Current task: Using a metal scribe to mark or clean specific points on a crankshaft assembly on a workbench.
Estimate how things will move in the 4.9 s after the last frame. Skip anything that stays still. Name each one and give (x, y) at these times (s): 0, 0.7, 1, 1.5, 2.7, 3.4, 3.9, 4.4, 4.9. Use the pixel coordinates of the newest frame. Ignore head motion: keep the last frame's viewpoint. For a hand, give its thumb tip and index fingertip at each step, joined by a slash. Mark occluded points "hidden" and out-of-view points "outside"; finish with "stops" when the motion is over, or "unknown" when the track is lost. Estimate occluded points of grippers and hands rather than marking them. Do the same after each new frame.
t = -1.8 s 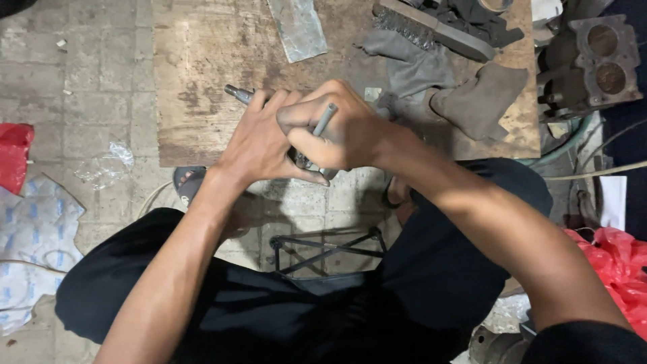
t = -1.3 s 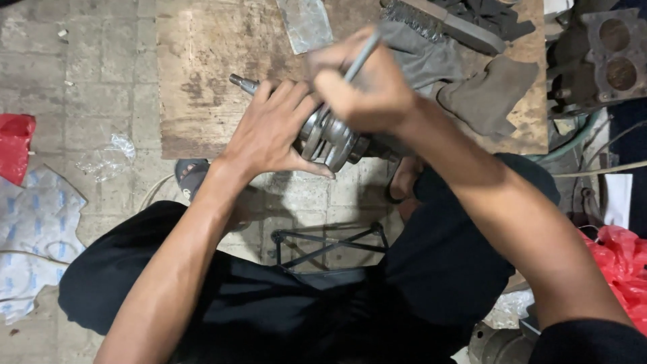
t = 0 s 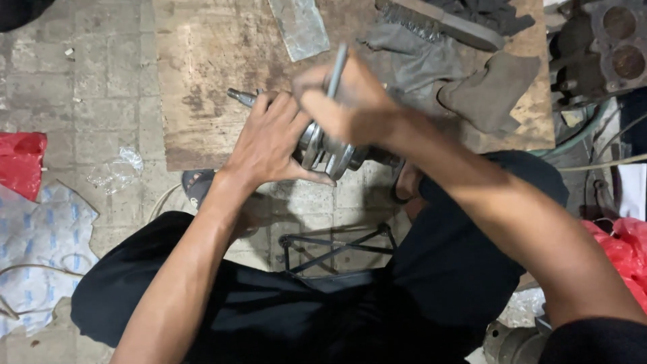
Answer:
thin gray scribe-like brush: (332, 93) (319, 105) (331, 75) (329, 83) (334, 71) (332, 81) (346, 51) (331, 70) (328, 82)
right hand: (307, 99)/(329, 117) (298, 106)/(320, 128) (316, 80)/(317, 104) (308, 88)/(325, 109) (312, 74)/(321, 101) (311, 86)/(322, 109) (322, 48)/(330, 77) (311, 72)/(319, 96) (304, 81)/(317, 109)

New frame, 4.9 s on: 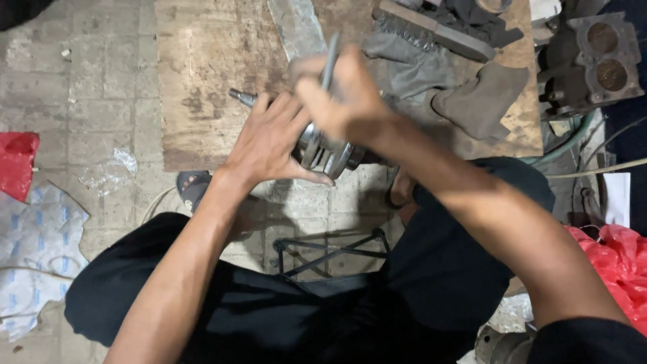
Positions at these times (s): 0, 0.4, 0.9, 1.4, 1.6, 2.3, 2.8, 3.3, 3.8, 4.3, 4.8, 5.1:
thin gray scribe-like brush: (327, 85) (335, 69) (345, 61) (342, 68) (340, 78) (345, 67) (339, 67) (354, 48) (342, 73) (351, 54) (339, 75) (327, 98)
left hand: (333, 184)/(324, 91) (332, 186)/(319, 108) (333, 185)/(319, 104) (334, 184)/(322, 100) (332, 187)/(318, 106) (332, 185)/(319, 103) (333, 184)/(318, 104) (333, 187)/(320, 102) (335, 183)/(321, 97) (332, 184)/(328, 96) stops
right hand: (304, 83)/(316, 110) (317, 69)/(319, 94) (319, 62)/(331, 87) (318, 63)/(331, 87) (314, 80)/(328, 102) (322, 65)/(326, 91) (315, 66)/(320, 91) (328, 40)/(343, 69) (318, 72)/(298, 78) (322, 38)/(313, 81) (305, 55)/(328, 108) (291, 87)/(309, 121)

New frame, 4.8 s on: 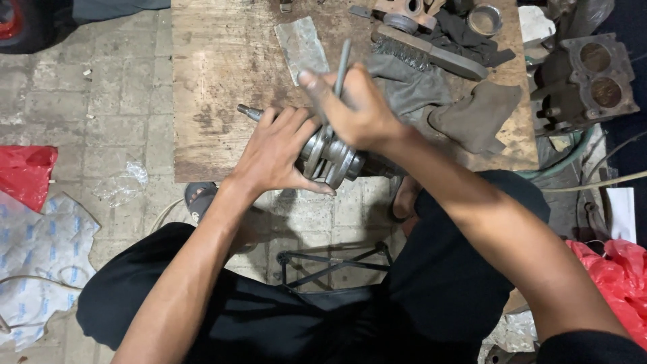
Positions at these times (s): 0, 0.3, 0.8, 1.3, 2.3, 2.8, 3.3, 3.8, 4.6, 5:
thin gray scribe-like brush: (338, 93) (327, 114) (331, 108) (343, 83) (346, 80) (331, 96) (332, 77) (330, 89) (311, 136) (317, 115)
left hand: (332, 195)/(323, 118) (334, 197)/(327, 116) (333, 196)/(327, 105) (333, 195)/(323, 118) (333, 195)/(323, 119) (335, 193)/(327, 106) (335, 190)/(319, 120) (340, 196)/(328, 114) (338, 183)/(319, 133) (338, 195)/(331, 122)
right hand: (307, 76)/(328, 123) (294, 104)/(310, 135) (296, 94)/(324, 127) (309, 70)/(330, 108) (314, 68)/(335, 102) (293, 92)/(319, 124) (301, 71)/(323, 109) (297, 94)/(310, 112) (276, 138)/(295, 146) (286, 117)/(307, 138)

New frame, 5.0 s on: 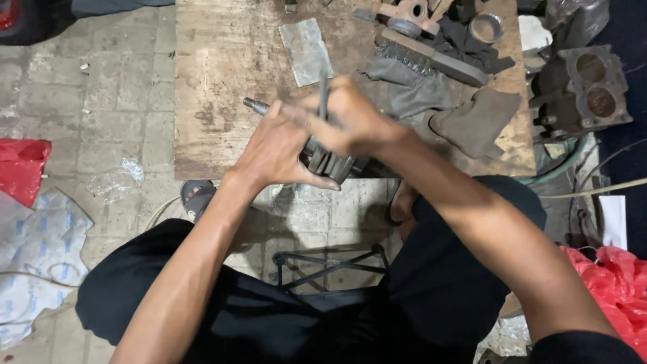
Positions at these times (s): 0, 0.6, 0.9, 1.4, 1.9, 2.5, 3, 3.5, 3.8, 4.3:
thin gray scribe-like brush: (323, 115) (322, 116) (337, 96) (331, 93) (345, 75) (325, 99) (338, 92) (324, 118) (323, 117) (331, 104)
left hand: (341, 196)/(335, 123) (335, 194)/(333, 110) (334, 196)/(329, 113) (337, 195)/(330, 106) (336, 194)/(328, 117) (337, 193)/(330, 101) (336, 195)/(334, 107) (337, 200)/(328, 128) (337, 191)/(331, 108) (336, 193)/(331, 106)
right hand: (292, 117)/(312, 138) (290, 110)/(285, 130) (302, 89)/(325, 121) (295, 90)/(320, 124) (311, 74)/(333, 109) (288, 93)/(302, 125) (302, 89)/(324, 120) (299, 130)/(309, 143) (288, 113)/(306, 143) (297, 97)/(320, 127)

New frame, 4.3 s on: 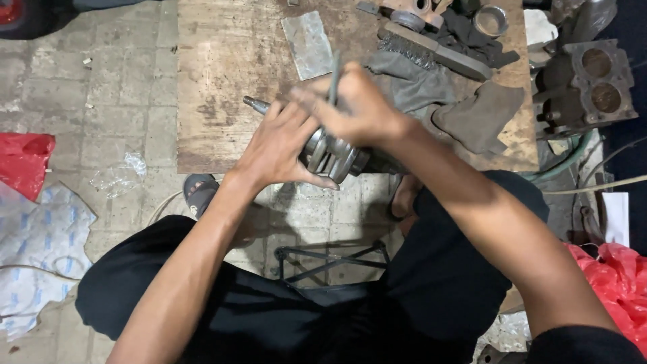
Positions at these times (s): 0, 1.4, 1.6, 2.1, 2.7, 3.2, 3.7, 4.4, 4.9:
thin gray scribe-like brush: (333, 99) (320, 122) (348, 84) (320, 129) (350, 82) (325, 128) (341, 92) (339, 91) (366, 99)
left hand: (337, 188)/(332, 101) (341, 188)/(333, 112) (338, 189)/(328, 117) (332, 192)/(327, 129) (340, 186)/(334, 104) (334, 188)/(324, 130) (344, 193)/(331, 116) (339, 188)/(333, 103) (332, 201)/(323, 123)
right hand: (299, 92)/(322, 122) (288, 115)/(311, 139) (316, 69)/(336, 104) (289, 126)/(305, 142) (313, 73)/(331, 109) (291, 124)/(303, 143) (311, 87)/(322, 112) (304, 81)/(314, 109) (321, 99)/(340, 125)

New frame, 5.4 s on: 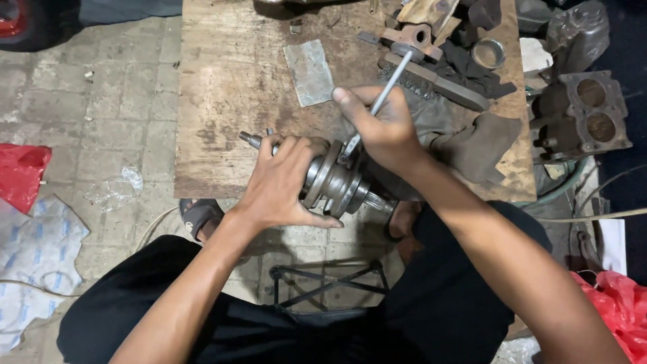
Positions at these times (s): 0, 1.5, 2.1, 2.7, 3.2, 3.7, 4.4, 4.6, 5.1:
thin gray scribe-like brush: (376, 106) (324, 156) (332, 135) (340, 123) (335, 143) (335, 135) (337, 158) (341, 153) (343, 150)
left hand: (337, 226)/(320, 155) (345, 217)/(334, 130) (347, 215)/(329, 136) (348, 219)/(333, 137) (344, 224)/(329, 155) (347, 213)/(334, 133) (315, 225)/(296, 149) outside (138, 165)/(202, 181)
right hand: (336, 89)/(349, 134) (288, 155)/(316, 178) (296, 129)/(320, 157) (306, 125)/(317, 142) (297, 144)/(317, 160) (296, 130)/(316, 159) (298, 147)/(306, 155) (301, 142)/(333, 161) (302, 140)/(334, 165)

